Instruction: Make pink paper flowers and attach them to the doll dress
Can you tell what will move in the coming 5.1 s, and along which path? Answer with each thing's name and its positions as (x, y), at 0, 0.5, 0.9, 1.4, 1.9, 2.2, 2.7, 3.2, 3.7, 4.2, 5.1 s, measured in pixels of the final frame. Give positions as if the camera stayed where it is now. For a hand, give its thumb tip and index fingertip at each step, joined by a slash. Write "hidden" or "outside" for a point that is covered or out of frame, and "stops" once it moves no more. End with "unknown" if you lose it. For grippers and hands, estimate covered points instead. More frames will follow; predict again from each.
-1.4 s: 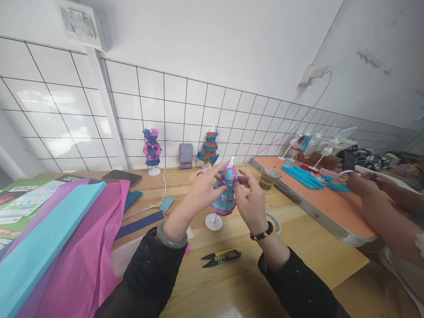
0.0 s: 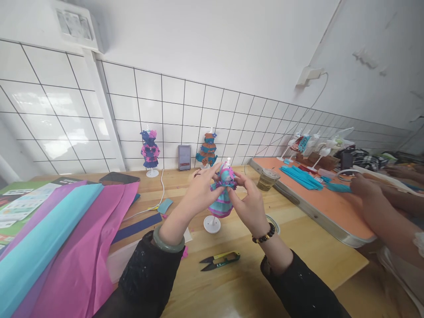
turquoise and pink paper doll dress on white stand: (223, 195) (223, 195) (224, 195) (224, 195) (225, 196) (226, 196) (227, 196) (225, 196) (225, 197) (221, 197) (214, 186)
left hand: (223, 188)/(224, 162) (223, 188)/(225, 163) (223, 189)/(226, 163) (222, 189)/(227, 164) (225, 191)/(230, 165) (216, 187)/(224, 161) (212, 188)/(223, 162) (212, 189)/(224, 165) (213, 191)/(224, 166) (199, 177)/(204, 154) (194, 177)/(198, 153)
right hand: (231, 189)/(233, 173) (230, 191)/(233, 172) (232, 189)/(234, 172) (233, 190)/(234, 172) (237, 192)/(240, 174) (239, 192)/(241, 175) (253, 176)/(246, 168) (238, 162)/(231, 162) (238, 163)/(232, 164) (233, 161)/(230, 157) (223, 154)/(221, 151)

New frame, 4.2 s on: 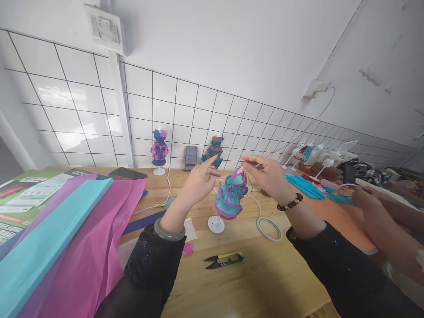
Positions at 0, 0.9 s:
turquoise and pink paper doll dress on white stand: (231, 197) (224, 187)
right hand: (245, 164)/(242, 161) (236, 157)/(233, 154)

